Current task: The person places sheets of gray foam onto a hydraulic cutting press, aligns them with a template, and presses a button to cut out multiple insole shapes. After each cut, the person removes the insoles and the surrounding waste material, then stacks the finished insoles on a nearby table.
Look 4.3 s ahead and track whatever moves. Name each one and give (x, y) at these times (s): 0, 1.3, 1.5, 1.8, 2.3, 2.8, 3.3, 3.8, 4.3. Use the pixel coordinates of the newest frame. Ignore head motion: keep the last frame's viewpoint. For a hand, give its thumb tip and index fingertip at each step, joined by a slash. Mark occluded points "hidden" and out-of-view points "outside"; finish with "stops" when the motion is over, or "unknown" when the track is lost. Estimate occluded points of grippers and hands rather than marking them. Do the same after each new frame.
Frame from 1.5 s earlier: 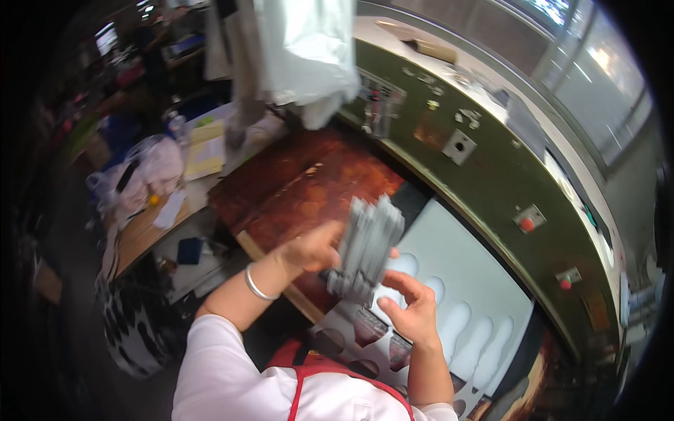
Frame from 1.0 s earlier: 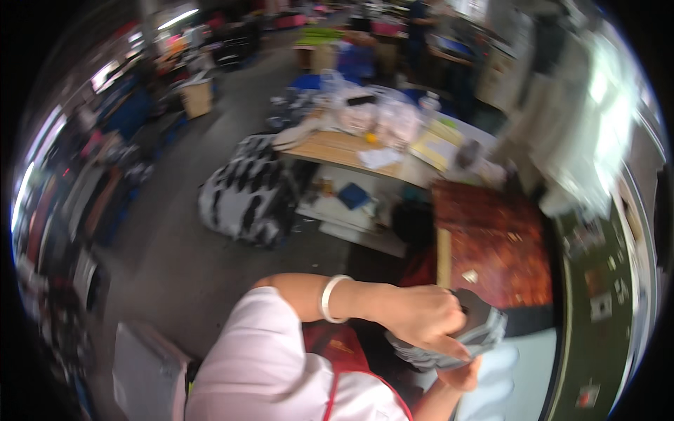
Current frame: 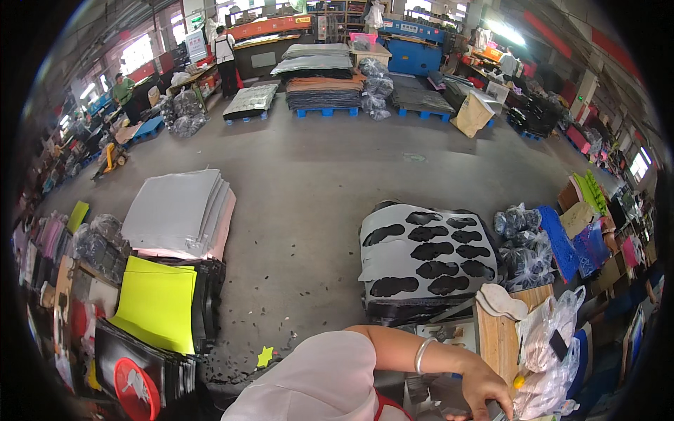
stack of gray foam cutouts: hidden (500, 359) (485, 359) (491, 361) (485, 365) (486, 358) hidden hidden hidden
left hand: outside (536, 331)/(531, 328) (515, 332)/(509, 332) (516, 331)/(508, 337) (513, 345)/(501, 348) (505, 328)/(505, 322) outside unknown
right hand: (491, 374)/(486, 356) (489, 398)/(479, 378) (476, 382)/(468, 377) (483, 377)/(481, 378) (471, 380)/(463, 384) (447, 412)/(443, 415) outside outside outside

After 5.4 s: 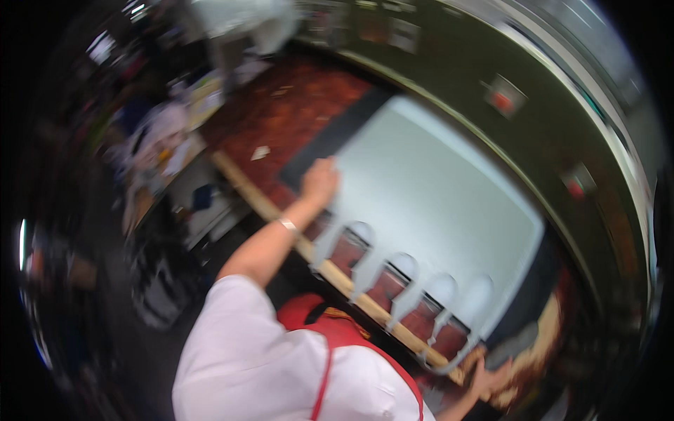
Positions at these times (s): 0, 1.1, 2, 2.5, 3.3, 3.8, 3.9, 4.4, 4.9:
sole-shaped cutting die: (512, 346) (387, 151) (398, 141) (404, 136) (424, 173) (449, 145) stops
gray foam sheet with cut holes: (421, 226) (430, 188) (455, 165) (447, 168) (426, 193) (449, 172) (454, 159) (477, 176) (462, 194)
sliding wooden press tray with cutting pad: (390, 210) (390, 210) (414, 191) (410, 190) (387, 174) (418, 171) (427, 167) (480, 199) (470, 207)
left hand: (337, 173)/(334, 161) (348, 170)/(353, 154) (366, 127)/(360, 133) (338, 159)/(330, 164) (300, 211)/(292, 211) (343, 151)/(335, 160) (354, 137)/(346, 146) (361, 112)/(358, 116) (336, 141)/(331, 145)
right hand: (483, 359)/(512, 357) (370, 174)/(407, 155) (514, 217)/(538, 223) (481, 222)/(493, 220) (390, 216)/(434, 184) (575, 186)/(595, 216) (571, 180)/(593, 216) (475, 206)/(485, 208) (479, 198)/(497, 199)

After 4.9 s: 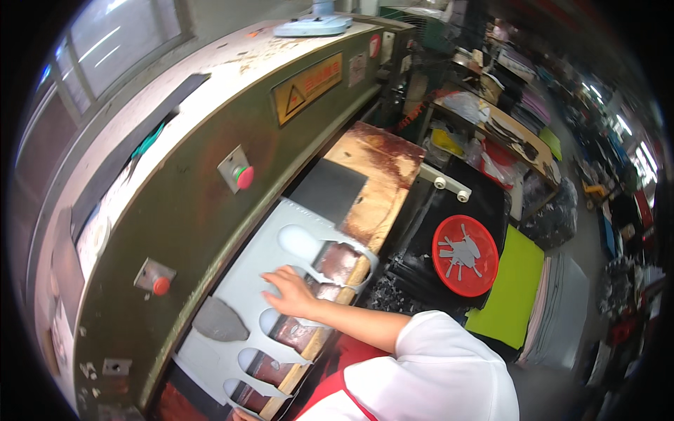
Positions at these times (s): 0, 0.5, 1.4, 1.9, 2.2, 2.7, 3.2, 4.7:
sole-shaped cutting die: (219, 320) (233, 331) (221, 281) (221, 281) (221, 281) (249, 311) (297, 270) hidden
gray foam sheet with cut holes: (263, 310) (258, 331) (231, 312) (219, 291) (223, 305) (248, 339) (248, 339) (239, 295)
sliding wooden press tray with cutting pad: (274, 300) (256, 349) (257, 329) (260, 314) (257, 320) (264, 339) (264, 339) (267, 315)
left hand: (235, 407)/(237, 408) outside (226, 397)/(235, 402) (206, 387)/(214, 392) (213, 398)/(224, 403) outside outside (190, 383)/(202, 388)
right hand: (266, 296)/(263, 275) (278, 356)/(257, 313) (241, 180)/(269, 146) (288, 251)/(294, 252) (299, 258)/(314, 263) (291, 343)/(268, 307) (316, 305)/(323, 267) (274, 258)/(284, 251)

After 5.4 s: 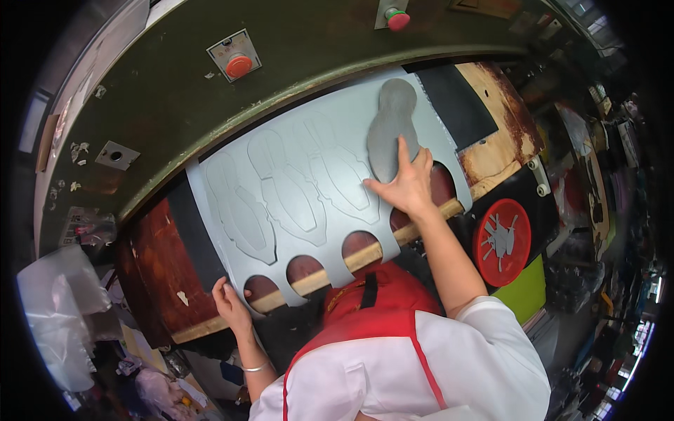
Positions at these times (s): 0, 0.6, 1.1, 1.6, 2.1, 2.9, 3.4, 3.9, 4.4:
sole-shaped cutting die: (393, 132) (496, 182) (509, 198) stops
gray foam sheet with cut holes: (326, 184) (357, 228) (351, 213) stops
stack of gray foam cutouts: hidden (421, 205) (417, 204) (413, 204) (246, 133) (365, 238) (263, 236) (315, 258) (108, 308)
sliding wooden press tray with cutting pad: (321, 195) (320, 177) stops
left hand: (226, 287)/(228, 281) (391, 266)/(401, 245) (390, 263)/(408, 232) (374, 233)/(393, 218) (173, 148)/(180, 119) (367, 253)/(381, 237) (263, 239)/(278, 229) (318, 267)/(318, 250) (106, 294)/(93, 288)
right hand: (388, 176)/(413, 141) (492, 217)/(508, 188) (416, 256)/(418, 255) (414, 243)/(404, 242) (400, 268)/(399, 257) (423, 238)/(418, 257) (367, 267)/(370, 274) (370, 237)/(371, 265) (339, 299)/(343, 295)

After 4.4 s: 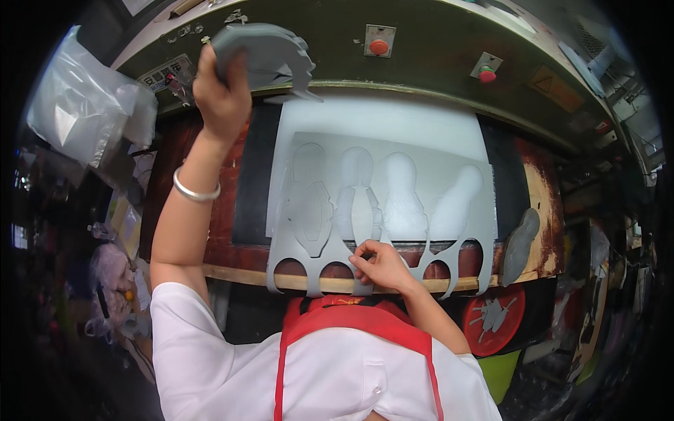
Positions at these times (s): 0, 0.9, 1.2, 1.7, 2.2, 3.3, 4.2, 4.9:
gray foam sheet with cut holes: (384, 210) (384, 210) (384, 210) (384, 210) (384, 210) (384, 210) (366, 212) (358, 243)
stack of gray foam cutouts: (263, 58) (266, 132) (368, 189) (478, 241) (504, 221) (197, 178) (214, 202) (214, 202)
bunch of gray foam center offcuts: hidden hidden hidden (414, 245) (480, 309) (492, 313) stops
single gray foam center offcut: (362, 214) (362, 214) (362, 214) (362, 214) (362, 214) (361, 206) (530, 323) hidden
left hand: (246, 67)/(247, 55) (258, 135)/(254, 120) (363, 168)/(359, 151) (480, 227)/(475, 222) (478, 135)/(475, 163) (217, 197)/(207, 189) (256, 197)/(247, 183) (253, 322)/(243, 310)
right hand: (352, 260)/(355, 262) (355, 192)/(369, 177) (396, 197)/(401, 198) (468, 276)/(479, 279) (504, 326)/(500, 319) (362, 224)/(376, 214) (512, 313)/(513, 318) (458, 242)/(472, 231)

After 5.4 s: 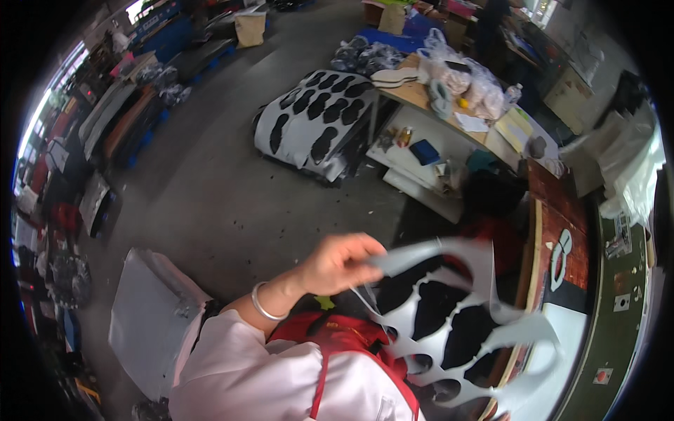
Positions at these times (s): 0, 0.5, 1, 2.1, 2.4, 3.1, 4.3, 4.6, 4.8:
gray foam sheet with cut holes: (463, 326) (289, 233) (268, 178) (300, 146) (300, 146) (300, 146) hidden hidden hidden
left hand: (377, 279)/(384, 262) (180, 222)/(179, 215) (178, 167)/(179, 165) (243, 165)/(241, 168) (226, 186)/(227, 190) (212, 262)/(215, 263) (201, 302)/(209, 304) (194, 305)/(198, 303) (162, 308)/(167, 309)
right hand: (497, 408)/(509, 406) (417, 240)/(415, 237) (336, 164)/(337, 163) (299, 195)/(313, 201) (308, 183)/(319, 183) (286, 193)/(292, 192) (215, 212)/(219, 210) (199, 215)/(203, 213) (192, 217)/(196, 214)

